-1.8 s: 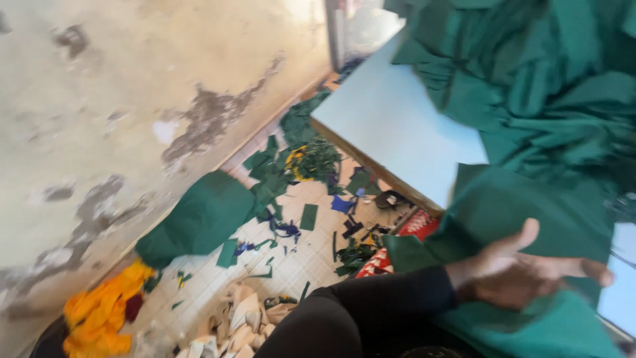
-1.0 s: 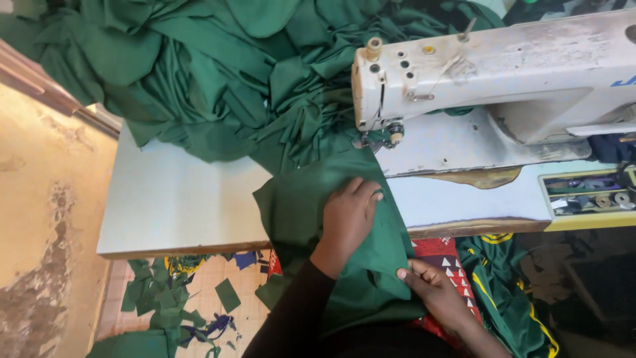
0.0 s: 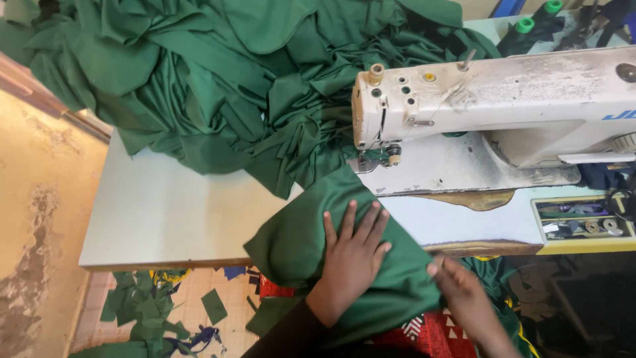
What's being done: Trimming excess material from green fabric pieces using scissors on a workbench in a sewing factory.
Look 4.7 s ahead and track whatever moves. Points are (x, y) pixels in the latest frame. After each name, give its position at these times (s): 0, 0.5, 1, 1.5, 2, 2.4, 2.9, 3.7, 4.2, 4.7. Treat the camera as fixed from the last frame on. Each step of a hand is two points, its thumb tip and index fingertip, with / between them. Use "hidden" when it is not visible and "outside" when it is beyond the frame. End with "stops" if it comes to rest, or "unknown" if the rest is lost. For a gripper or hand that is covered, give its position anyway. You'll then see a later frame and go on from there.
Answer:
chain of sewn green fabric pieces: (343, 254) (365, 246) (365, 236) (361, 238) (338, 223) (328, 234) (324, 231) (316, 217) (321, 208) (324, 195)
left hand: (389, 242)/(386, 211) (377, 192)/(367, 165) (378, 183)/(371, 158) (365, 186)/(372, 161) (352, 209)/(377, 182) (328, 207)/(361, 193) (352, 226)/(374, 213) (361, 193)/(369, 178) (361, 186)/(370, 174) (364, 176)/(359, 172)
right hand: (429, 264)/(414, 268) (525, 178)/(535, 163) (550, 194)/(540, 173) (520, 197)/(534, 163) (363, 302)/(356, 292) (387, 253)/(387, 243) (380, 238)/(376, 234) (374, 225)/(365, 204) (381, 158)/(380, 163) (395, 173)/(398, 158)

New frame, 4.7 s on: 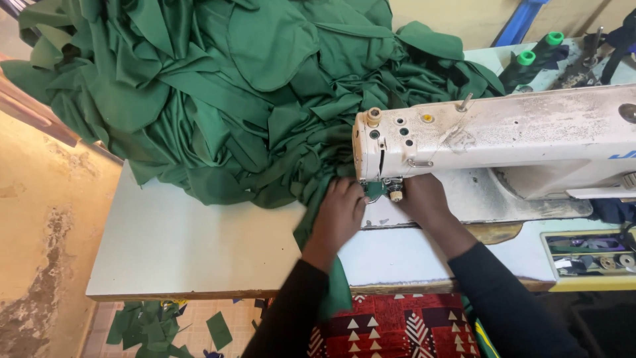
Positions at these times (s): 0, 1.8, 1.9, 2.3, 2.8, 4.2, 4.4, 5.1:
chain of sewn green fabric pieces: (328, 221) (311, 180) (298, 173) (258, 217) (267, 271) (270, 264) (265, 269) (243, 280)
left hand: (367, 203)/(362, 198) (320, 147)/(322, 146) (299, 149)/(303, 142) (252, 275)/(262, 260) (335, 317)/(336, 312) (300, 296)/(305, 309) (297, 304)/(305, 315) (257, 271)/(286, 276)

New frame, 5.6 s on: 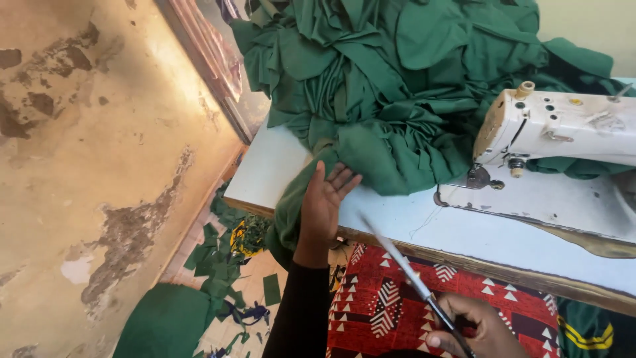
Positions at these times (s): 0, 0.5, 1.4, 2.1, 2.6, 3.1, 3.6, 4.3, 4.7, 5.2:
large black-handled scissors: (417, 285) (418, 277) (426, 277) (387, 292) (384, 306) (404, 282) (408, 276) (411, 275) (371, 291) (389, 288)
chain of sewn green fabric pieces: (318, 189) (366, 205) (368, 208) (348, 207) (325, 195) (355, 203) (351, 205) (350, 212) (332, 227) (316, 190)
left hand: (320, 169)/(335, 156) (365, 203)/(400, 177) (370, 220)/(397, 180) (390, 215)/(391, 218) (312, 183)/(329, 174) (344, 213)/(393, 188) (347, 220)/(378, 180) (386, 234)/(390, 211) (350, 201)/(374, 207) (313, 209)/(335, 197)
right hand: (425, 336)/(438, 326) (415, 322)/(432, 325) (416, 324)/(426, 331) (397, 342)/(427, 342) (399, 352)/(423, 348) (406, 338)/(435, 336) (414, 330)/(414, 327) (408, 327)/(418, 328) (385, 339)/(416, 338) (401, 337)/(417, 335)

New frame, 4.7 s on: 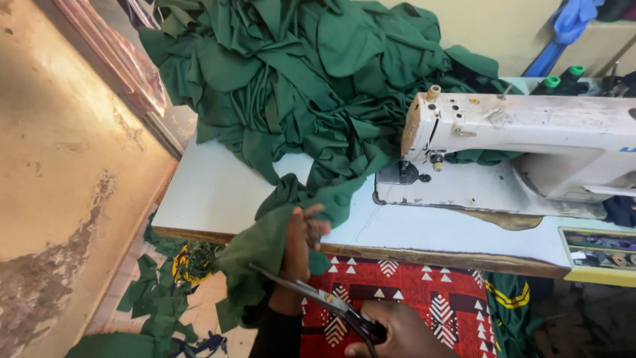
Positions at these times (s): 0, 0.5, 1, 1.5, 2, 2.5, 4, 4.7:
large black-handled scissors: (323, 298) (340, 293) (349, 288) (351, 284) (360, 279) (359, 284) (350, 287) (361, 282)
chain of sewn green fabric pieces: (278, 239) (255, 204) (283, 217) (284, 215) (296, 215) (292, 219) (288, 224) (292, 228)
left hand: (294, 209)/(319, 212) (254, 224)/(276, 208) (272, 231)/(321, 224) (278, 232)/(323, 201) (300, 238)/(331, 202) (309, 241)/(321, 220) (278, 230)/(324, 209) (293, 242)/(320, 200)
right hand: (343, 345)/(372, 336) (357, 340)/(372, 334) (356, 341)/(378, 329) (357, 327)/(383, 330) (366, 331)/(377, 328) (376, 334)/(357, 322) (354, 329)/(382, 334) (363, 326)/(381, 330)

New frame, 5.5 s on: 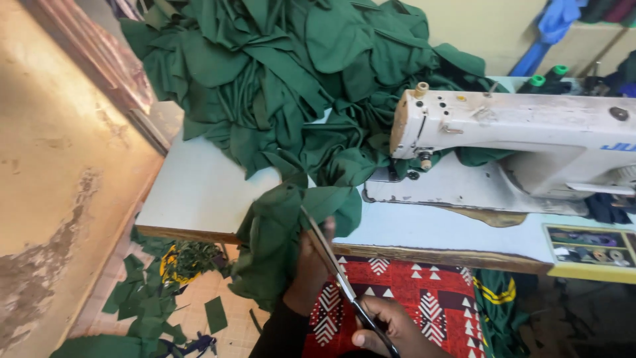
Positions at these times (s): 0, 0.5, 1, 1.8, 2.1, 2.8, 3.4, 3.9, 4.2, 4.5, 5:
large black-handled scissors: (343, 283) (333, 288) (334, 280) (346, 276) (354, 270) (328, 276) (322, 305) (336, 296) (342, 287) (343, 289) (353, 280)
chain of sewn green fabric pieces: (283, 229) (277, 213) (241, 209) (269, 215) (273, 214) (275, 224) (248, 186) (265, 217) (281, 218) (273, 214) (282, 218)
left hand: (332, 228)/(329, 221) (291, 183)/(311, 178) (237, 220)/(259, 214) (273, 228)/(305, 186) (285, 234)/(304, 191) (328, 224)/(326, 214) (214, 200)/(234, 185) (249, 231)/(291, 198) (263, 237)/(325, 212) (260, 242)/(311, 201) (277, 246)/(319, 200)
right hand: (353, 331)/(366, 331) (345, 336)/(375, 331) (347, 325)/(359, 326) (348, 324)/(370, 327) (362, 321)/(359, 317) (342, 328)/(364, 327) (344, 354)/(371, 342) (352, 349)/(360, 341) (349, 328)/(372, 331) (353, 344)/(373, 336) (353, 328)/(375, 330)

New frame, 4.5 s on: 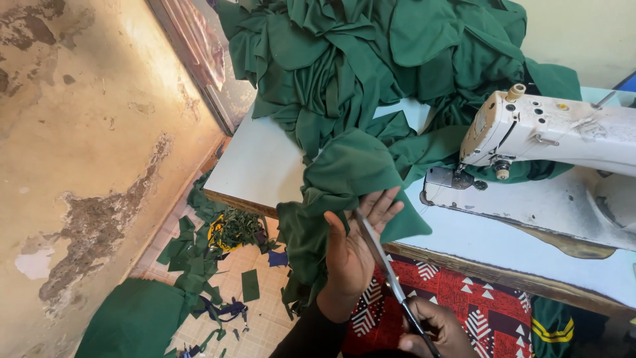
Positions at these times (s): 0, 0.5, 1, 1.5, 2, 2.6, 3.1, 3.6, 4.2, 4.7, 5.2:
large black-handled scissors: (393, 281) (403, 275) (394, 278) (357, 285) (383, 277) (388, 274) (400, 275) (401, 287) (366, 294) (390, 284) (398, 283)
chain of sewn green fabric pieces: (343, 194) (352, 199) (338, 200) (316, 215) (300, 192) (332, 194) (334, 202) (334, 204) (319, 222) (309, 188) (340, 199)
left hand: (329, 218)/(381, 188) (345, 224)/(389, 188) (351, 224)/(345, 192) (337, 195)/(362, 200) (304, 205)/(329, 186) (339, 212)/(385, 197) (354, 223)/(392, 194) (352, 234)/(370, 205) (350, 206)/(368, 221) (304, 195)/(333, 195) (350, 216)/(387, 205)
right hand: (397, 336)/(417, 333) (397, 321)/(419, 329) (400, 331)/(401, 330) (371, 337)/(405, 331) (394, 330)/(393, 323) (390, 320)/(411, 327) (401, 330)/(411, 329) (419, 337)/(396, 334) (377, 344)/(411, 337) (395, 335)/(408, 332) (393, 326)/(418, 332)

